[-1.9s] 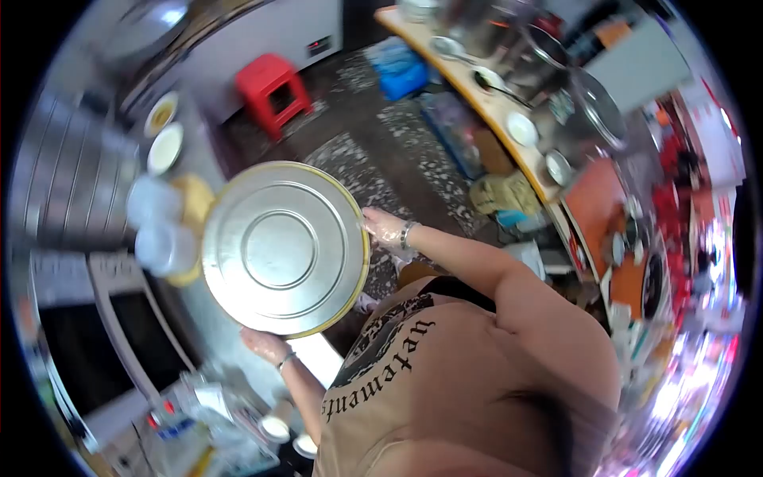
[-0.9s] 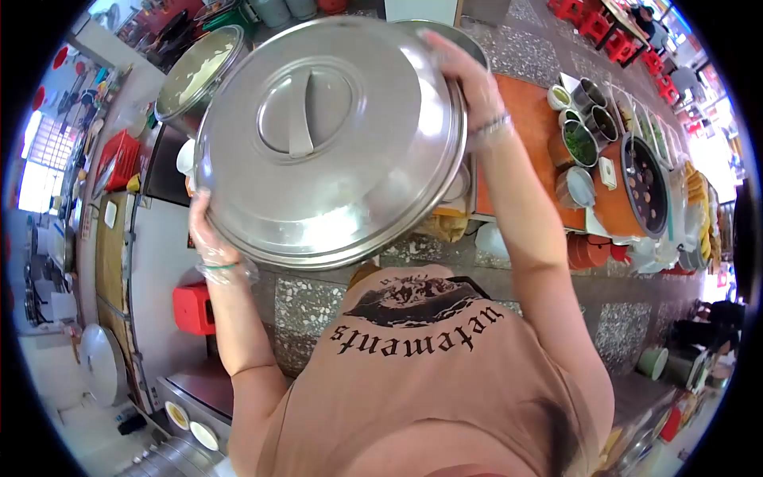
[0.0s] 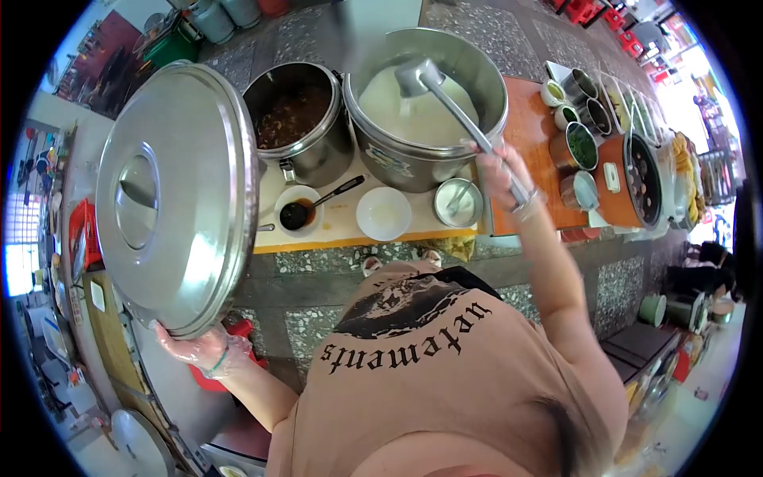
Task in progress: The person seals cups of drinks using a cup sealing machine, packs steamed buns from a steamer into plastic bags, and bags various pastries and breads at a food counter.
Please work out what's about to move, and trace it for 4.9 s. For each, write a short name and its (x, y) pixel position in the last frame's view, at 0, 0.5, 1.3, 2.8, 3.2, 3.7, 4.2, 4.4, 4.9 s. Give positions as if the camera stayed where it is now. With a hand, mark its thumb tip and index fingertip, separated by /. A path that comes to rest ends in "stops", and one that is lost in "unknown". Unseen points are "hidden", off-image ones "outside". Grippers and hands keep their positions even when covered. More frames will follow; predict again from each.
large steel pot lid with strap handle: (173, 197) (232, 260) (305, 347) (429, 84) (396, 91) (363, 85) stops
long steel ladle: (459, 117) (466, 135) (412, 204) (415, 198) stops
left hand: (156, 324)/(156, 298) (235, 400)/(214, 369) (320, 463)/(295, 447) (363, 98)/(347, 84) (261, 236)/(232, 210) (155, 354)/(147, 348) (99, 328)/(98, 325) (88, 315)/(90, 313) (76, 278)/(79, 275)
right hand: (497, 147)/(475, 146) (513, 188)/(492, 187) (475, 194)/(471, 188) (504, 107)/(509, 87) (326, 133)/(321, 122) (135, 347)/(135, 348) (89, 309)/(90, 309) (84, 301)/(84, 301) (79, 259)/(82, 259)

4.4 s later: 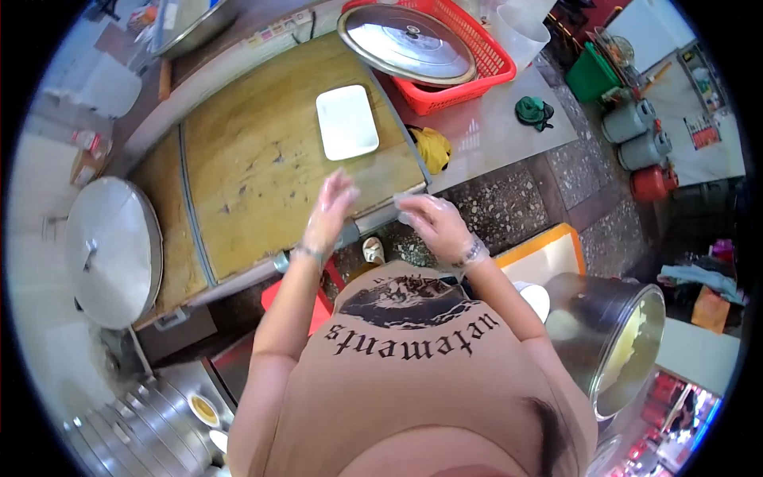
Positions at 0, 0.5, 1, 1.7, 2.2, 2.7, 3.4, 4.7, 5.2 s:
steel lid with small knob: (408, 44) (408, 37) (425, 16) (421, 10) (378, 35) (237, 142) (258, 178) (258, 178) hidden
smaller steel pot lid: hidden hidden (445, 60) (460, 47) (498, 102) (464, 119) (602, 404) (602, 441) (602, 449)
left hand: (351, 192)/(343, 173) (368, 51)/(373, 55) (376, 3)/(380, 6) (386, 4)/(386, 5) (326, 65)/(330, 63) (218, 210)/(220, 202) (530, 325)/(535, 317) (569, 441)/(568, 437) (571, 451)/(569, 448)
right hand: (414, 218)/(408, 208) (464, 119)/(458, 117) (473, 66)/(474, 65) (494, 58)/(487, 59) (546, 110)/(536, 109) (524, 147)/(516, 138) (570, 414)/(578, 404) (602, 433)/(602, 431) (603, 435)/(603, 434)

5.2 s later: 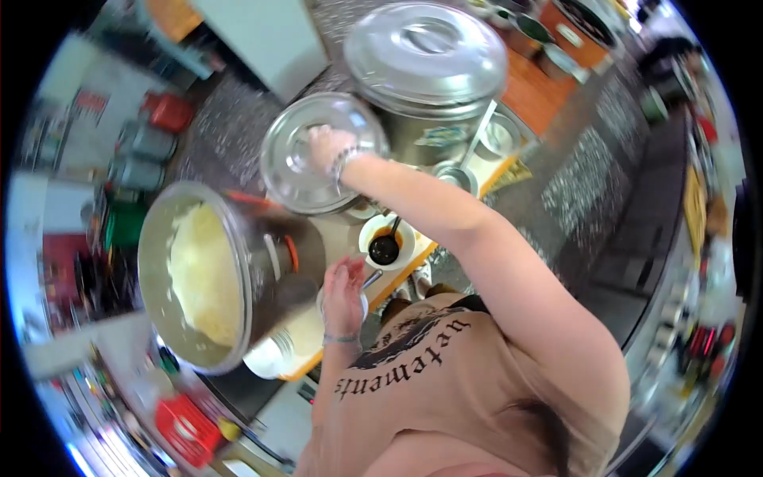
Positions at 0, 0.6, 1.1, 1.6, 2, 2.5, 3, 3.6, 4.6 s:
plastic cup of soy milk: hidden (687, 330) (687, 330) (687, 330) (688, 330) (689, 331) (720, 301) (698, 266) (699, 267)
left hand: (340, 268)/(346, 257) (562, 323)/(568, 317) (648, 320)/(649, 315) (689, 295)/(688, 297) (699, 318)/(698, 318) (694, 324)/(691, 320) (723, 295)/(721, 293) (700, 263)/(699, 260) (702, 272)/(702, 271)
right hand: (312, 154)/(320, 138) (576, 306)/(559, 297) (663, 329)/(660, 323) (696, 325)/(694, 329) (693, 335)/(689, 339) (692, 336)/(689, 338) (724, 305)/(721, 306) (701, 272)/(698, 272) (695, 298)/(697, 297)

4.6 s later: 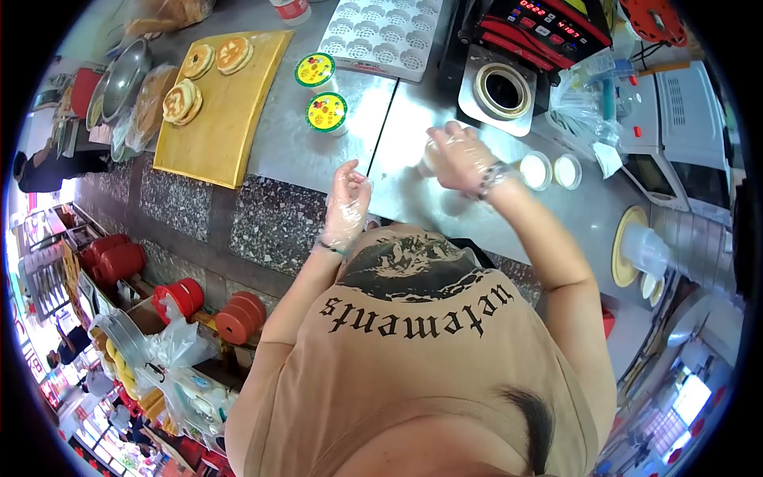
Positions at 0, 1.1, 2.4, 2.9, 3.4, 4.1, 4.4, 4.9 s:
plastic cup of soy milk: (436, 155) (500, 86) (498, 78) stops
left hand: (368, 184)/(358, 163) (377, 208)/(369, 185) (374, 201)/(367, 176) (423, 282)/(413, 269) (384, 333)/(378, 319) (272, 431)/(267, 413) (271, 435)/(269, 418) (292, 437)/(291, 420)
right hand: (444, 169)/(432, 134) (498, 96)/(501, 66) (454, 213)/(456, 170) (441, 300)/(410, 273) (360, 397)/(344, 393) (336, 423)/(331, 417) (342, 424)/(355, 423) (354, 428)/(355, 420)

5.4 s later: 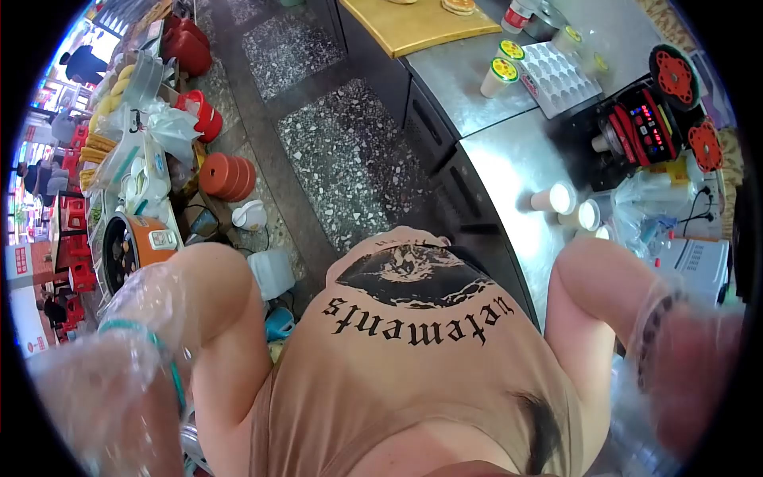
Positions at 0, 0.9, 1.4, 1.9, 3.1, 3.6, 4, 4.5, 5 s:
plastic cup of soy milk: (602, 142) (602, 142) (602, 142) (602, 142) (602, 142) (604, 151) (630, 125) (538, 127) (552, 127)

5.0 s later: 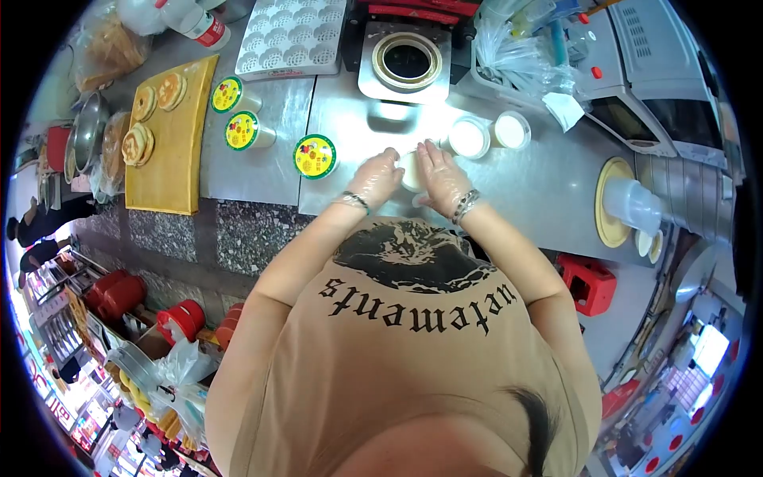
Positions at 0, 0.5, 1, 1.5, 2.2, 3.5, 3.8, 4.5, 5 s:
plastic cup of soy milk: (414, 171) (417, 173) (426, 42) (410, 54) (404, 43) stops
left hand: (399, 173)/(392, 159) (394, 163)/(391, 167) (392, 29)/(390, 30) (383, 49)/(382, 48) (407, 54)/(413, 51) (393, 80)/(396, 70) (392, 83)/(401, 78) (454, 212)/(444, 208) (317, 250)/(309, 225)
right hand: (421, 201)/(421, 147) (442, 159)/(441, 158) (465, 31)/(459, 29) (433, 37)/(433, 42) (434, 68)/(428, 75) (381, 198)/(406, 171) (383, 211)/(398, 210) (404, 213)/(398, 204) (356, 243)/(339, 232)

